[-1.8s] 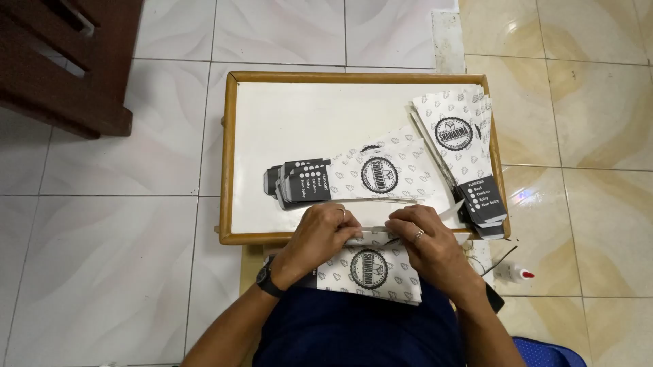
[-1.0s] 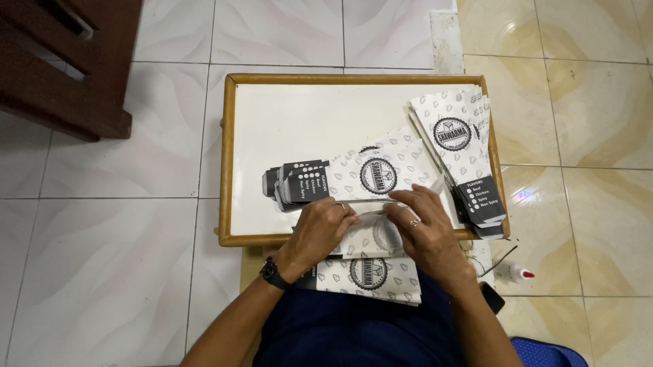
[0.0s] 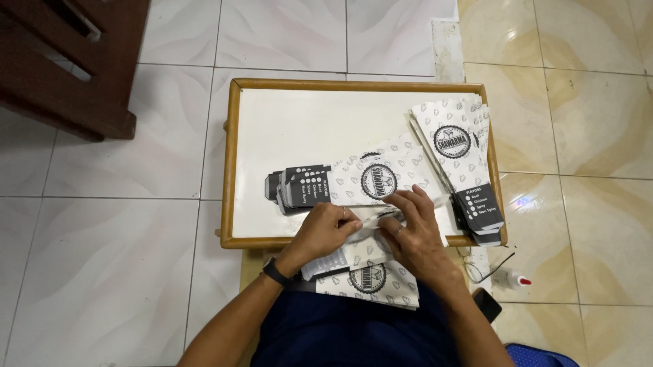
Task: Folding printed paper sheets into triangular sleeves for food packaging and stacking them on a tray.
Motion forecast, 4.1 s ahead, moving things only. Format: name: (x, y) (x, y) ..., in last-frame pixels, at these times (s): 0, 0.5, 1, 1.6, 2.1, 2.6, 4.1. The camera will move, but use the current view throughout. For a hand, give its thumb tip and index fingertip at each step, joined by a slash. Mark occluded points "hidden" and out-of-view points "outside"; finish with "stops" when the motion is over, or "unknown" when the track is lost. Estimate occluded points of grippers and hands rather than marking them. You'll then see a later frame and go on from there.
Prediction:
bunch of printed paper sheets: (369, 242) (370, 243) (367, 268) (381, 248) (375, 221) (373, 230) (361, 266)
printed shawarma paper sheet: hidden hidden (359, 193) (354, 181) (352, 179) (352, 179) hidden
left hand: (360, 228)/(361, 228) (363, 234)/(361, 226) (343, 161)/(346, 158) (348, 191)/(342, 194) (356, 222)/(354, 221) (366, 219)/(365, 213) (354, 171)/(342, 179)
right hand: (373, 227)/(381, 225) (375, 230)/(379, 219) (391, 301)/(381, 292) (409, 262)/(398, 259) (392, 214)/(391, 223) (391, 217)/(382, 204) (412, 289)/(395, 295)

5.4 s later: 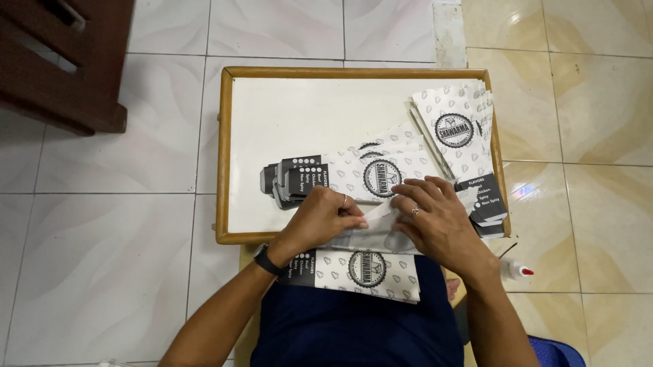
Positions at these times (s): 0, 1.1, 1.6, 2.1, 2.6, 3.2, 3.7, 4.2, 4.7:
bunch of printed paper sheets: (375, 226) (379, 232) (372, 227) (376, 233) (369, 298) (368, 269) (379, 239) (375, 228) (366, 260)
printed shawarma paper sheet: hidden hidden hidden (376, 207) (362, 162) (357, 164) (356, 170) (356, 170) hidden
left hand: (363, 222)/(363, 219) (374, 247)/(353, 238) (360, 226)/(357, 220) (366, 209)/(363, 208) (343, 158)/(345, 159) (355, 213)/(346, 172) (372, 236)/(363, 231) (368, 224)/(363, 216) (333, 135)/(325, 131)
right hand: (391, 224)/(390, 206) (400, 222)/(395, 229) (384, 229)/(383, 214) (391, 248)/(395, 249) (389, 311)/(394, 316) (393, 278)/(399, 282) (397, 228)/(399, 236) (380, 230)/(384, 210) (391, 324)/(360, 297)

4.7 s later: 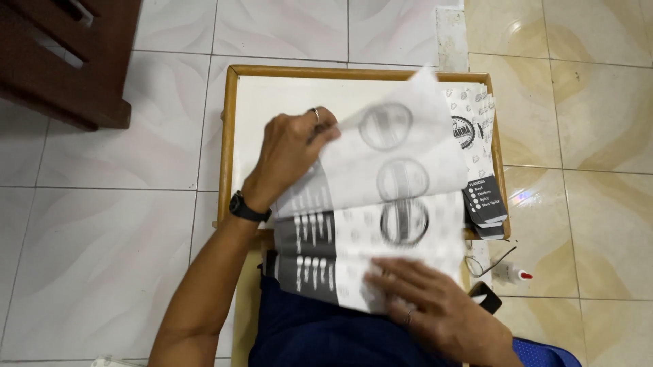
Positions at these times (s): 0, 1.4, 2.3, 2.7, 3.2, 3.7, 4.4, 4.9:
bunch of printed paper sheets: (369, 255) (370, 234) (382, 247) (376, 224) (354, 175) hidden hidden hidden
printed shawarma paper sheet: (367, 163) (352, 169) hidden hidden hidden hidden hidden hidden
left hand: (338, 132)/(331, 127) (369, 228)/(364, 221) (364, 184)/(362, 188) (364, 212)/(356, 210) (350, 202)/(335, 177) (319, 205)/(337, 150) (349, 189)/(346, 153) (351, 191)/(354, 155)
right hand: (393, 318)/(363, 292) (387, 230)/(396, 224) (399, 261)/(405, 263) (404, 213)/(401, 217) (385, 204)/(381, 179) (384, 213)/(356, 145) (353, 188)/(356, 154) (361, 299)/(359, 269)

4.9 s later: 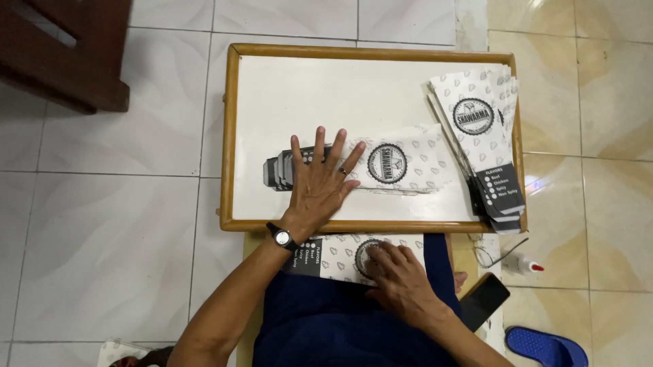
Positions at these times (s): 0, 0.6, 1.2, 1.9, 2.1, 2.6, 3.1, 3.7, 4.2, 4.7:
bunch of printed paper sheets: (352, 257) (378, 252) (377, 247) (374, 244) (376, 288) (375, 265) (383, 231) (383, 230) (382, 230) (379, 245)
printed shawarma paper sheet: hidden hidden hidden (375, 187) (370, 170) (364, 163) (370, 153) stops
left hand: (359, 181)/(363, 143) (377, 255)/(368, 258) (375, 226)/(370, 226) (362, 162)/(363, 161) (357, 123)/(352, 127) (375, 183)/(363, 174) (374, 215)/(374, 215) (380, 227)/(374, 220) (383, 229)/(373, 219) (366, 173)/(369, 175)
right hand: (367, 293)/(366, 263) (399, 250)/(392, 251) (405, 224)/(398, 223) (397, 264)/(397, 265) (393, 342)/(401, 339) (407, 268)/(416, 277) (400, 226)/(397, 207) (398, 233)/(395, 209) (389, 230)/(394, 217) (413, 273)/(396, 263)

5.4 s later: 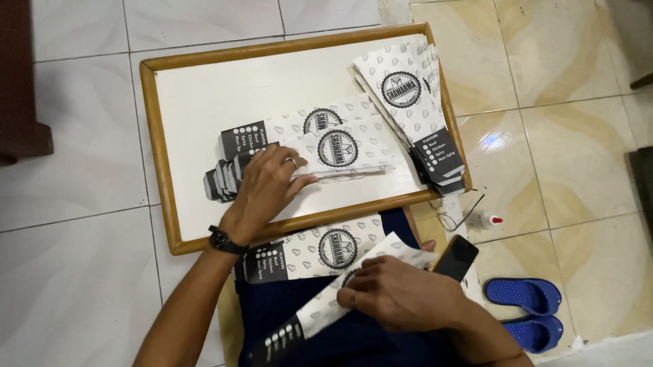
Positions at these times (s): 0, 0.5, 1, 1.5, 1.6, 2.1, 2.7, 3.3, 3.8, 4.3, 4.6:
stack of folded printed paper sleeves: (304, 161) (304, 161) (304, 161) (304, 161) (304, 161) (304, 161) (304, 161) (302, 162) (302, 163) (276, 134) (266, 135)
bunch of printed paper sheets: (339, 296) (338, 241) (337, 239) (340, 227) (339, 229) (342, 233) (354, 301) (353, 277) (346, 267) (348, 248) (337, 212)
printed shawarma paper sheet: hidden hidden hidden hidden hidden (345, 192) (319, 150) (319, 142) (311, 156) hidden hidden
left hand: (315, 178)/(302, 165) (331, 242)/(323, 240) (332, 240)/(323, 228) (327, 224)/(325, 218) (328, 227)/(324, 219) (329, 194)/(313, 195) (307, 161)/(299, 156) (307, 181)/(307, 118) (327, 186)/(310, 134) (307, 144)/(265, 106) (301, 135)/(254, 107)
right hand: (351, 305)/(348, 300) (351, 230)/(353, 222) (348, 236)/(342, 224) (345, 226)/(358, 230) (348, 228)/(361, 233) (360, 247)/(363, 251) (385, 317)/(381, 312) (372, 283)/(375, 282) (364, 272)/(374, 271) (371, 244)/(376, 243) (387, 219)/(396, 208)

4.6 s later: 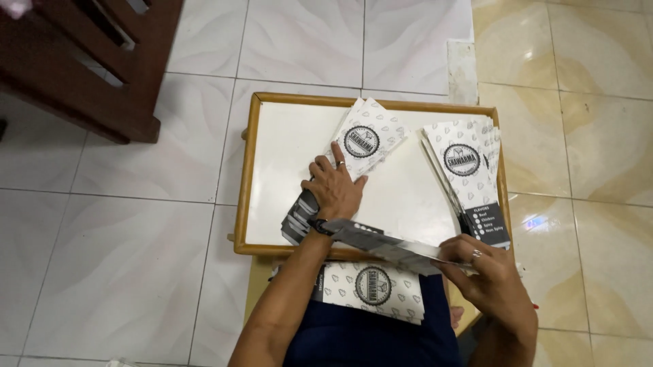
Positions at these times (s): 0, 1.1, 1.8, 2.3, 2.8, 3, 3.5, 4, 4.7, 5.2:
bunch of printed paper sheets: (393, 248) (411, 234) (382, 235) (377, 231) (376, 237) (381, 229) (401, 278) (385, 256) (380, 260) (377, 258)
printed shawarma paper sheet: hidden hidden hidden hidden hidden (376, 197) (347, 160) (347, 174) stops
left hand: (367, 175)/(334, 144) (321, 164)/(320, 163) (377, 234)/(369, 229) (368, 229)/(363, 224) (365, 229)/(365, 227) (353, 221)/(354, 215) (317, 159)/(317, 156) (356, 204)/(342, 197) (381, 253)/(370, 246) (375, 250)/(365, 243)
right hand: (436, 265)/(447, 257) (416, 246)/(417, 238) (401, 219)/(396, 218) (382, 226)/(383, 218) (384, 227)/(389, 220) (382, 247)/(395, 240) (413, 297)/(423, 303) (398, 264)/(409, 267) (394, 245)/(390, 233) (389, 251)/(399, 254)

